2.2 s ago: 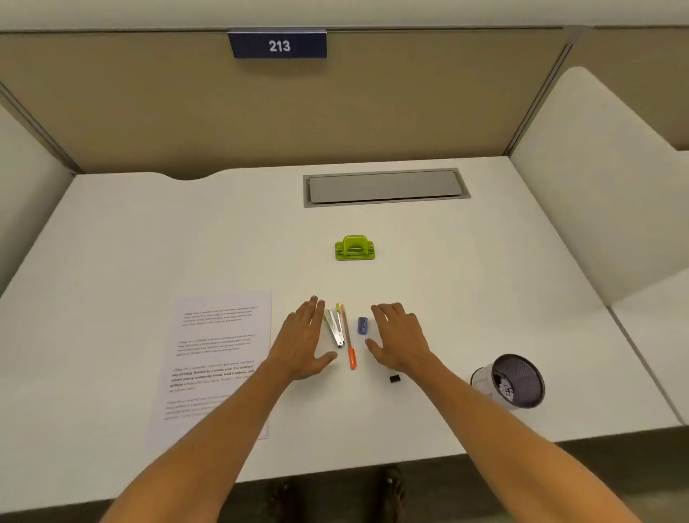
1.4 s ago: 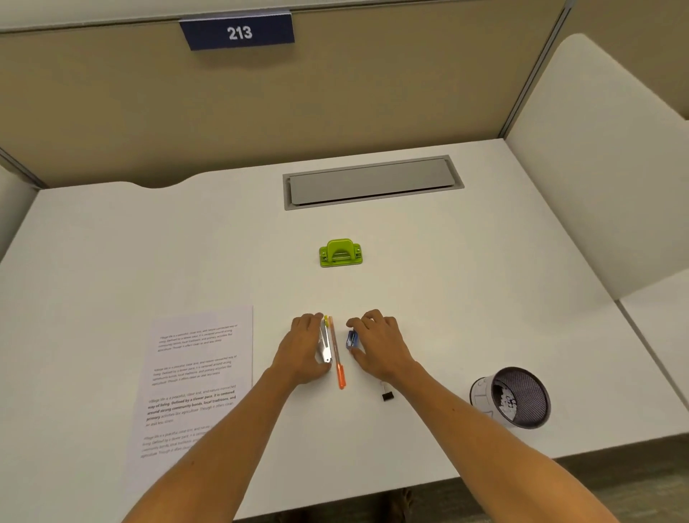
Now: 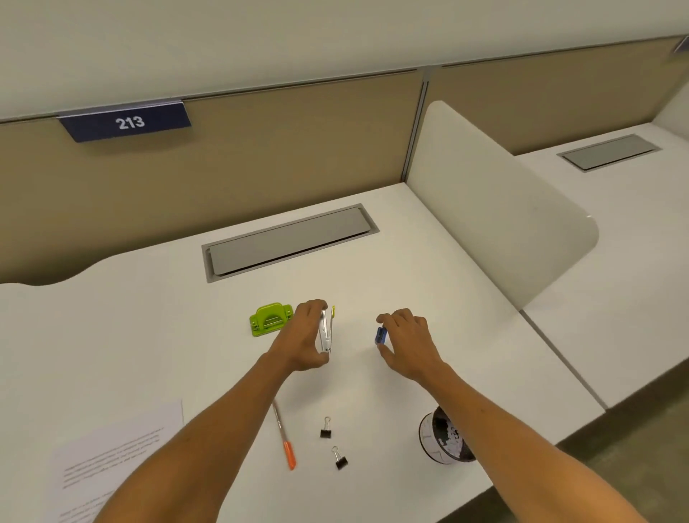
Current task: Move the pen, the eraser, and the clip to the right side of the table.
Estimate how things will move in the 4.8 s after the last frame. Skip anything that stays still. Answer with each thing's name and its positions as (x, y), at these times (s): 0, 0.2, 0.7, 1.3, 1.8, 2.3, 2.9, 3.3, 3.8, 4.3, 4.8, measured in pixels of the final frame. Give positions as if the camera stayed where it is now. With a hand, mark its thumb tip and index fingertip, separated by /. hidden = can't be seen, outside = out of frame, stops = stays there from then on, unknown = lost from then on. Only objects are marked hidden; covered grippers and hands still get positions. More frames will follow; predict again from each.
silver stapler with yellow tips: (326, 330) (351, 320) (392, 294) (396, 296) (395, 289) stops
small blue eraser: (381, 335) (403, 322) (425, 300) (427, 301) (428, 301) (420, 301) (411, 298) (405, 295) stops
black binder clip: (326, 430) (326, 430) (326, 430) (326, 430) (326, 430) (326, 430) (326, 430) (326, 430) (324, 422) (339, 449) (337, 457)
left hand: (326, 353)/(324, 309) (349, 340)/(351, 299) (391, 308)/(393, 276) (397, 305)/(398, 277) (387, 316)/(373, 273) (361, 343)/(346, 302) (340, 373)/(323, 326) (305, 455)/(285, 374) (301, 470)/(283, 397) (300, 468)/(279, 389) (299, 468)/(282, 389)
right hand: (383, 343)/(380, 325) (405, 331)/(405, 313) (426, 309)/(426, 292) (429, 306)/(426, 291) (428, 306)/(427, 289) (422, 310)/(424, 291) (398, 309)/(398, 293) (337, 382)/(341, 365) (316, 433)/(323, 412) (335, 455)/(341, 437) (335, 463)/(339, 444)

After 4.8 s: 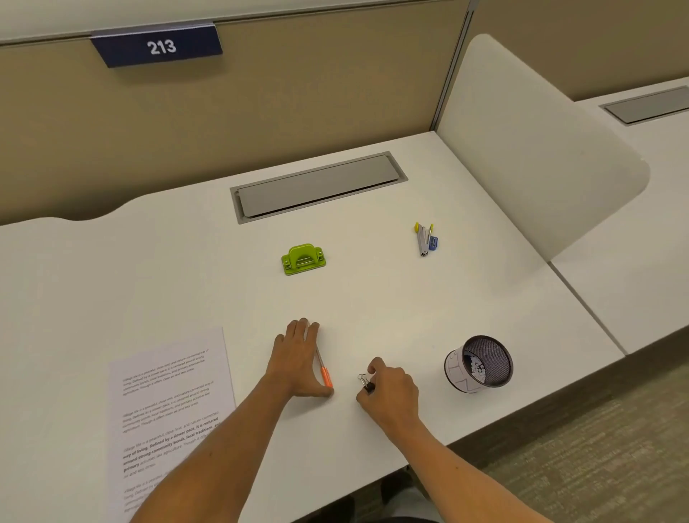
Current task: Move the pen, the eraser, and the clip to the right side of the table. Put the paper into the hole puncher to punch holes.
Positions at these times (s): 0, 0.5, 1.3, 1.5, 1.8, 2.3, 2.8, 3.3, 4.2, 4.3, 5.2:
pen with orange cap: (322, 363) (353, 336) (443, 264) (451, 258) (454, 262) (456, 265) (449, 263) stops
black binder clip: (367, 383) (385, 344) (472, 264) (467, 253) (460, 241) (457, 238) stops
black binder clip: (369, 387) (387, 348) (474, 267) (469, 255) (462, 243) (458, 240) stops
left hand: (334, 389)/(315, 323) (364, 360)/(350, 291) (459, 282)/(439, 228) (467, 274)/(445, 223) (474, 275)/(445, 230) (480, 276)/(445, 230) (461, 279)/(426, 232) (422, 308)/(391, 264) (274, 370)/(250, 338) (260, 379)/(236, 351) (180, 449)/(184, 413)
right hand: (367, 387)/(370, 372) (386, 349)/(389, 330) (472, 265)/(479, 254) (468, 253)/(475, 243) (463, 240)/(467, 230) (458, 233)/(463, 225) (467, 239)/(470, 229) (437, 273)/(432, 273) (306, 323)/(313, 307) (291, 332)/(297, 316) (230, 390)/(236, 383)

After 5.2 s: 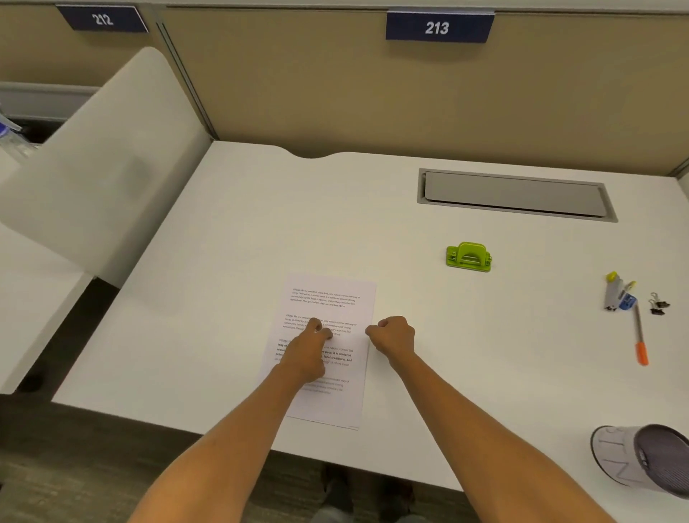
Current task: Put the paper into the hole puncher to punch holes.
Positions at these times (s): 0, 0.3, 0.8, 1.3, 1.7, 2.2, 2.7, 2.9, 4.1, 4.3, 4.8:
printed white paper sheets: (321, 347) (317, 346) (313, 343) (321, 332) (343, 323) (403, 325) (472, 318) (481, 310) (487, 288) stops
left hand: (317, 361)/(327, 336) (317, 362)/(328, 336) (318, 362)/(326, 337) (280, 315)/(268, 301) (305, 318)/(314, 304) (365, 294)/(389, 277) (438, 276)/(452, 268) (447, 263)/(455, 257) (481, 249)/(469, 243) (491, 244)/(470, 241) (503, 231)/(488, 214)
right hand: (374, 337)/(385, 334) (357, 326)/(367, 334) (352, 341)/(347, 336) (358, 335)/(357, 329) (382, 329)/(381, 320) (433, 350)/(436, 341) (474, 353)/(480, 349) (475, 345)/(482, 342) (471, 325)/(479, 322) stops

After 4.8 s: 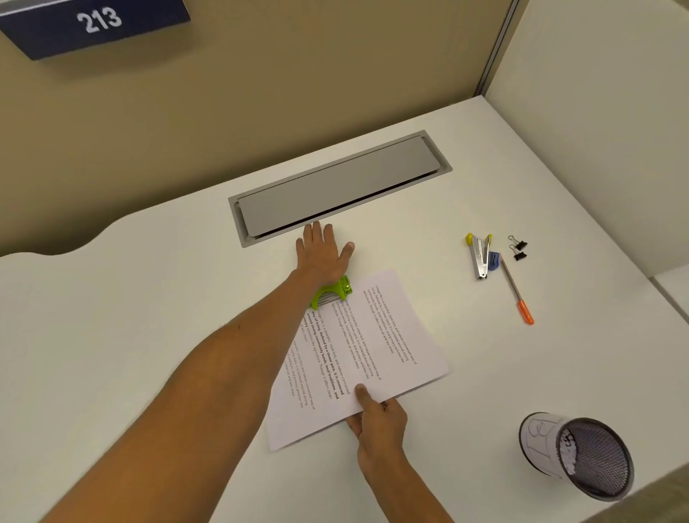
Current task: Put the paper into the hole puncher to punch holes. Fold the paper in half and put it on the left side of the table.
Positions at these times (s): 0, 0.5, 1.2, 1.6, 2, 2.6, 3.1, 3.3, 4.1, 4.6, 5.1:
printed white paper sheets: (348, 354) (345, 349) (346, 351) (344, 354) (346, 361) (346, 378) (323, 400) (309, 417) (276, 472) (282, 458) (278, 456)
left hand: (348, 243)/(326, 226) (349, 243)/(322, 221) (355, 247)/(331, 229) (357, 248)/(333, 233) (355, 245)/(330, 234) (327, 247)/(309, 234) (219, 389)/(178, 386) (221, 442)/(197, 434) (191, 508)/(182, 479) (186, 519)/(181, 505) outside/(175, 502)
right hand: (356, 390)/(364, 379) (357, 384)/(366, 370) (357, 388)/(362, 377) (355, 391)/(357, 397) (357, 400)/(359, 407) (361, 418)/(364, 421) (344, 441)/(351, 447) (331, 457)/(337, 458) (382, 450)/(372, 438) (388, 430)/(380, 425) (395, 424)/(382, 421)

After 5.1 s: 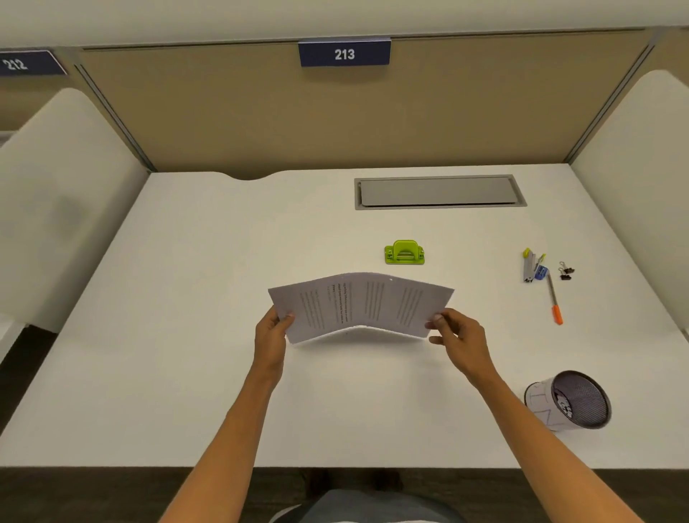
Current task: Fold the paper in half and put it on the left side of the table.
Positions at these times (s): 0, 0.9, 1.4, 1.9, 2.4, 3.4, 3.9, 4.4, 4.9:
printed white paper sheets: (362, 303) (360, 299) (377, 305) (381, 314) (378, 297) (333, 302) (283, 322) (264, 330) (255, 334)
left hand: (292, 317)/(299, 300) (296, 313)/(299, 297) (307, 318)/(307, 307) (325, 326)/(321, 313) (313, 306)/(315, 296) (304, 354)/(294, 345) (223, 358)/(214, 343) (208, 356)/(204, 342) (201, 366)/(197, 355)
right hand: (438, 318)/(430, 314) (434, 313)/(427, 309) (452, 300)/(450, 299) (444, 309)/(443, 300) (448, 295)/(442, 292) (378, 306)/(370, 294) (324, 311)/(317, 305) (300, 314)/(296, 312) (293, 321)/(293, 313)

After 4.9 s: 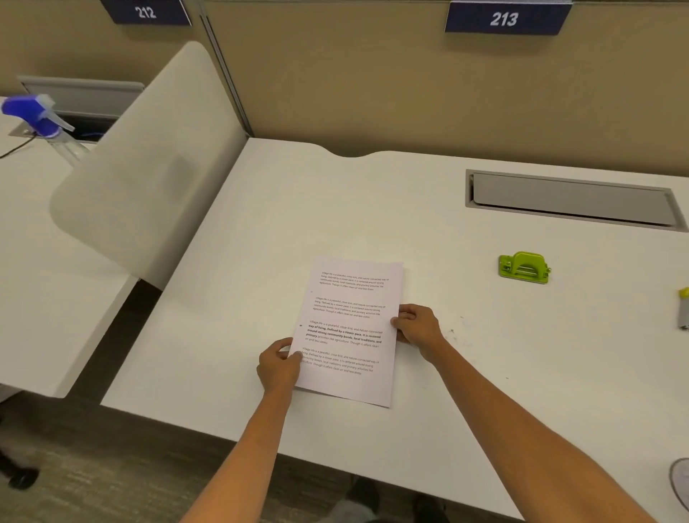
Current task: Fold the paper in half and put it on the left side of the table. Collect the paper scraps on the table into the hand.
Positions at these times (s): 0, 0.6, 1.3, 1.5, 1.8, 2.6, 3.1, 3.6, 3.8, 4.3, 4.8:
left hand: (298, 355)/(293, 342) (296, 351)/(287, 346) (415, 322)/(413, 305) (438, 330)/(438, 305) (456, 338)/(455, 309) (520, 384)/(517, 347) (532, 364)/(524, 329) (507, 334)/(501, 317) (489, 321)/(490, 318) (460, 326)/(450, 311) (475, 341)/(464, 321)
right hand: (393, 324)/(392, 314) (395, 327)/(402, 316) (403, 394)/(416, 363) (403, 402)/(421, 366) (437, 390)/(457, 357) (514, 415)/(567, 401) (575, 406)/(643, 414) (508, 400)/(541, 374) (494, 398)/(516, 360) (489, 391)/(522, 361) (502, 413)/(545, 377)

